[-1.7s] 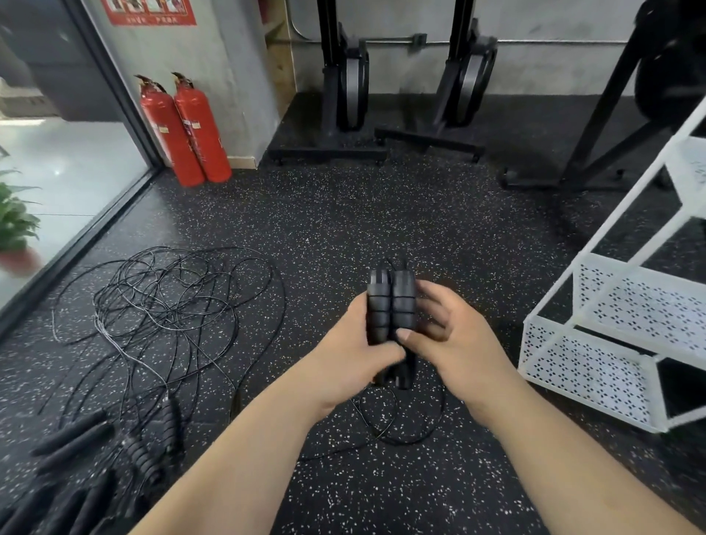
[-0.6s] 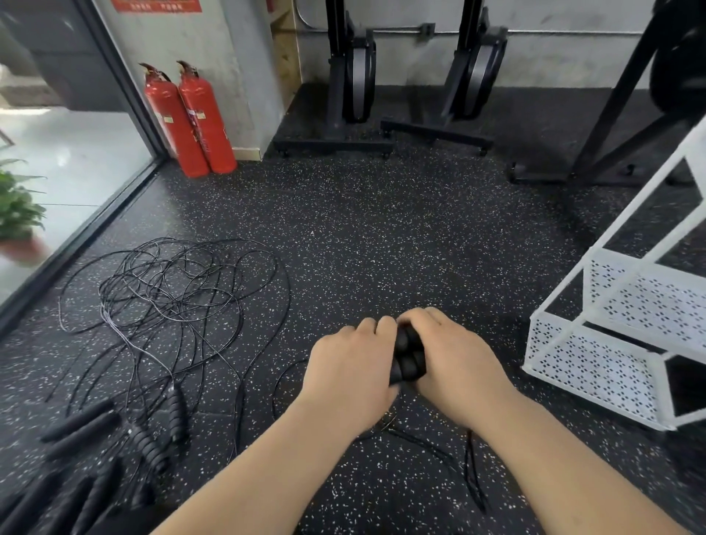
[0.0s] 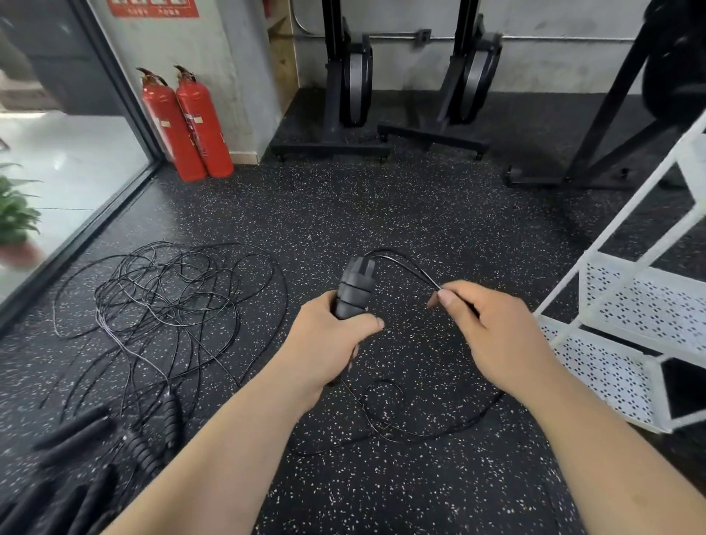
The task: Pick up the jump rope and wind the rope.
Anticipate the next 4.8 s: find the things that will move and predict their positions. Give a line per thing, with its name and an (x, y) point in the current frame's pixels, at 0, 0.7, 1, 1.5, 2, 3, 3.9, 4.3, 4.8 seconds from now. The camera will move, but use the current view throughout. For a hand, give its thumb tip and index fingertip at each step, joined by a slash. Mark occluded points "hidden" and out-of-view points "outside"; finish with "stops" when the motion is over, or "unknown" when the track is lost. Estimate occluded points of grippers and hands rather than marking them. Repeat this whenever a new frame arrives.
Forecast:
black jump rope with foam handles: (352, 307) (342, 315) (303, 303) (376, 321) (282, 278) (377, 323) (304, 284) (377, 320) (280, 282)
left hand: (378, 321)/(363, 314) (365, 278)/(363, 295) (336, 290)/(323, 293) (412, 324)/(413, 311) (319, 267)/(313, 262) (413, 318)/(413, 303) (337, 270)/(338, 252) (414, 320)/(417, 296) (307, 264)/(308, 259)
right hand: (446, 291)/(433, 305) (395, 312)/(389, 325) (435, 296)/(429, 318) (403, 325)/(388, 318) (445, 287)/(434, 308) (419, 306)/(403, 308) (430, 302)/(424, 317) (408, 318)/(398, 321) (450, 294)/(445, 313)

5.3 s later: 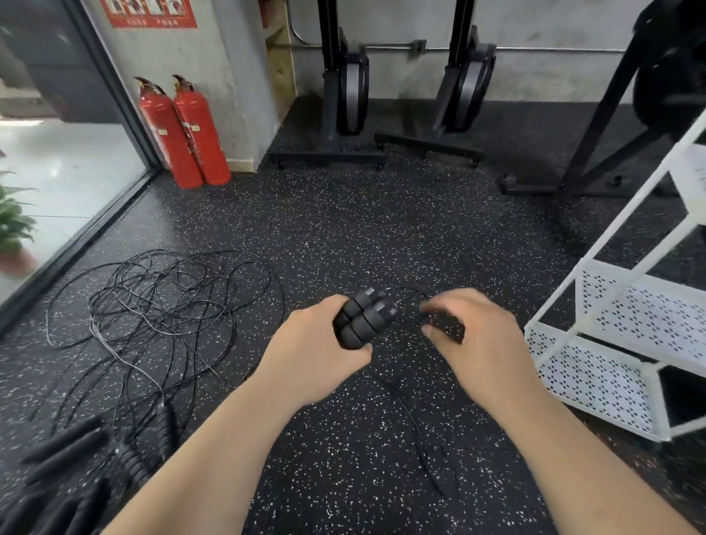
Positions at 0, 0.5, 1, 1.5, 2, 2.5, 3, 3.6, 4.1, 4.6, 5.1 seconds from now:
black jump rope with foam handles: (357, 324) (373, 323) (354, 320) (347, 323) (362, 323) (400, 362) (397, 361) (353, 320) (355, 361) (407, 360) (339, 330)
left hand: (368, 344)/(354, 327) (406, 347)/(386, 332) (372, 284)/(375, 299) (362, 297)/(372, 303) (354, 279)/(400, 306) (393, 383)/(394, 303) (389, 376)/(387, 331) (357, 348)/(343, 327) (342, 380)/(337, 349) (406, 390)/(397, 349) (338, 344)/(317, 326)
right hand: (425, 327)/(420, 306) (427, 301)/(413, 308) (407, 310)/(390, 301) (388, 334)/(373, 318) (383, 331)/(379, 318) (409, 341)/(406, 364) (407, 326)/(407, 361) (407, 334)/(400, 347) (388, 351)/(391, 346) (413, 326)/(409, 343) (364, 383)/(368, 393)

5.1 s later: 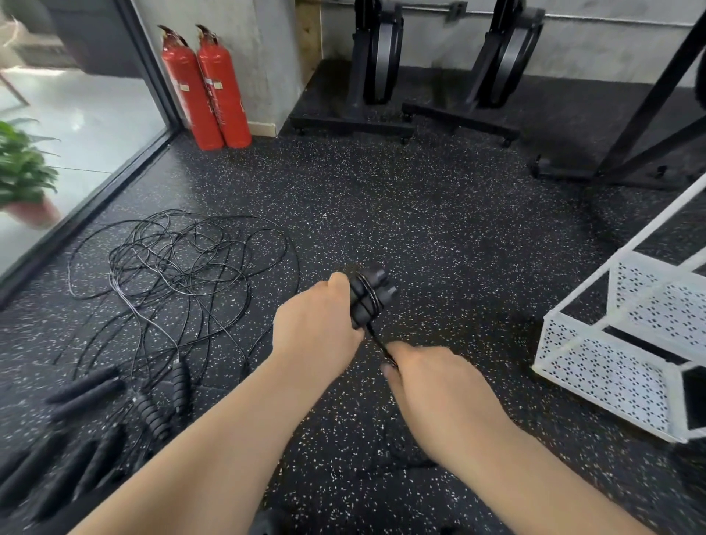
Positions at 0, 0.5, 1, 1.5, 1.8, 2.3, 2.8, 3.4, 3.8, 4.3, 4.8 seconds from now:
black jump rope with foam handles: (363, 300) (435, 387) (433, 313) (373, 292) (375, 322) (456, 369) (397, 293) (390, 321) (441, 371) (459, 366) (401, 285)
left hand: (360, 315)/(341, 294) (424, 388)/(422, 363) (461, 359)/(428, 299) (390, 312)/(358, 283) (368, 341)/(363, 303) (435, 399)/(447, 337) (414, 321)/(381, 280) (388, 347)/(384, 306) (420, 397)/(433, 347) (427, 391)/(437, 332) (401, 315)/(381, 278)
right hand: (386, 356)/(390, 366) (432, 360)/(445, 348) (452, 303)/(457, 332) (417, 336)/(416, 355) (424, 330)/(419, 335) (461, 314)/(457, 314) (424, 336)/(426, 354) (417, 336)/(420, 331) (443, 336)/(450, 328) (455, 311)/(454, 327) (423, 319)/(412, 345)

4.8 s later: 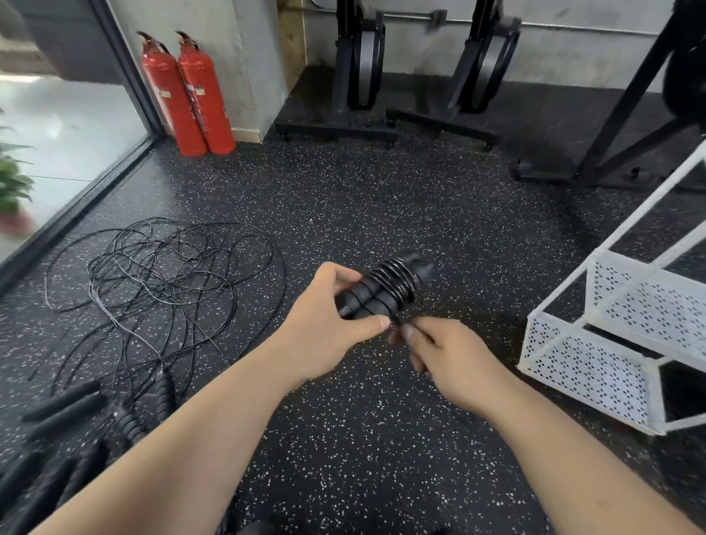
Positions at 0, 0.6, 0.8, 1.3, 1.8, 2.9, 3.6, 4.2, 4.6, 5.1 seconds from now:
black jump rope with foam handles: (382, 290) (406, 368) (433, 373) (398, 285) (388, 350) (372, 311) (419, 372) (402, 340) (396, 341) (378, 318)
left hand: (382, 320)/(362, 284) (382, 388)/(406, 344) (399, 390)/(417, 335) (393, 311)/(375, 270) (385, 366)/(391, 324) (378, 323)/(365, 286) (395, 345)/(412, 291) (370, 276)/(398, 280) (354, 284)/(390, 309) (360, 255)/(390, 286)
right hand: (405, 324)/(395, 350) (415, 336)/(421, 333) (433, 327)/(439, 334) (404, 326)/(393, 361) (407, 340)/(416, 345) (377, 353)/(375, 358) (415, 313)/(430, 313) (428, 287)/(441, 291) (409, 299)/(426, 306) (420, 281)/(417, 277)

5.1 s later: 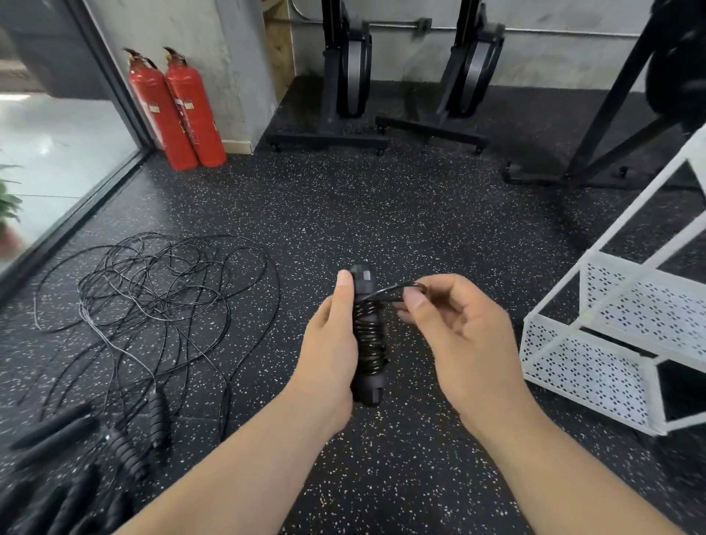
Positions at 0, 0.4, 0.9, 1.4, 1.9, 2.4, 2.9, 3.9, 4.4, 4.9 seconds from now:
black jump rope with foam handles: (368, 334) (382, 344) (394, 345) (400, 349) (403, 344) (389, 344) (385, 351) (401, 351) (396, 348) (369, 321)
left hand: (348, 270)/(380, 300) (372, 267)/(416, 324) (391, 280)/(422, 308) (410, 299)/(417, 322) (405, 308)/(420, 304) (391, 296)/(409, 302) (384, 301)/(408, 308) (420, 311)/(420, 317) (410, 314)/(408, 312) (373, 286)/(374, 316)
right hand: (409, 295)/(407, 291) (420, 292)/(423, 279) (419, 296)/(414, 285) (419, 303)/(424, 279) (420, 300)/(422, 273) (413, 304)/(412, 284) (421, 298)/(423, 280) (431, 311)/(439, 296) (423, 314)/(418, 309) (372, 345)/(363, 366)

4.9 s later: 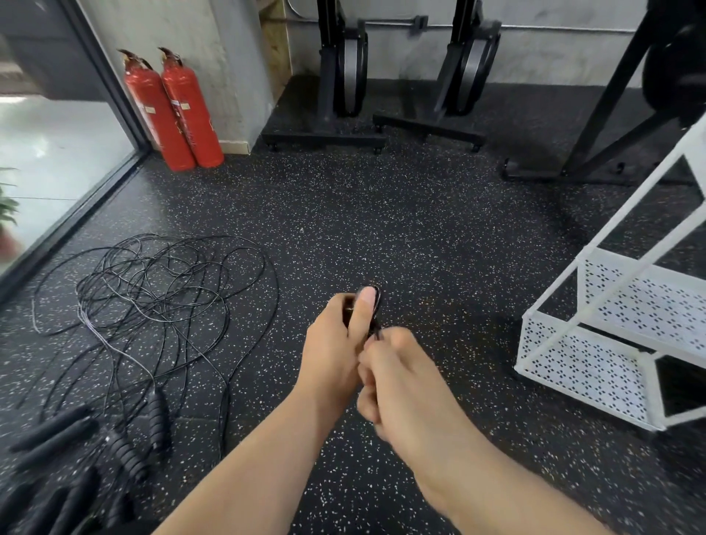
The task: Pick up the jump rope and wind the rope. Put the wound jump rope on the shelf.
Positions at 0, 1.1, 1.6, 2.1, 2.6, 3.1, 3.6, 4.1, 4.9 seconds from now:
black jump rope with foam handles: (365, 320) hidden hidden hidden outside outside outside outside hidden
left hand: (369, 285)/(371, 315) outside outside outside outside outside outside (669, 387)/(647, 294) (238, 425)/(218, 387)
right hand: (368, 344)/(360, 365) outside unknown

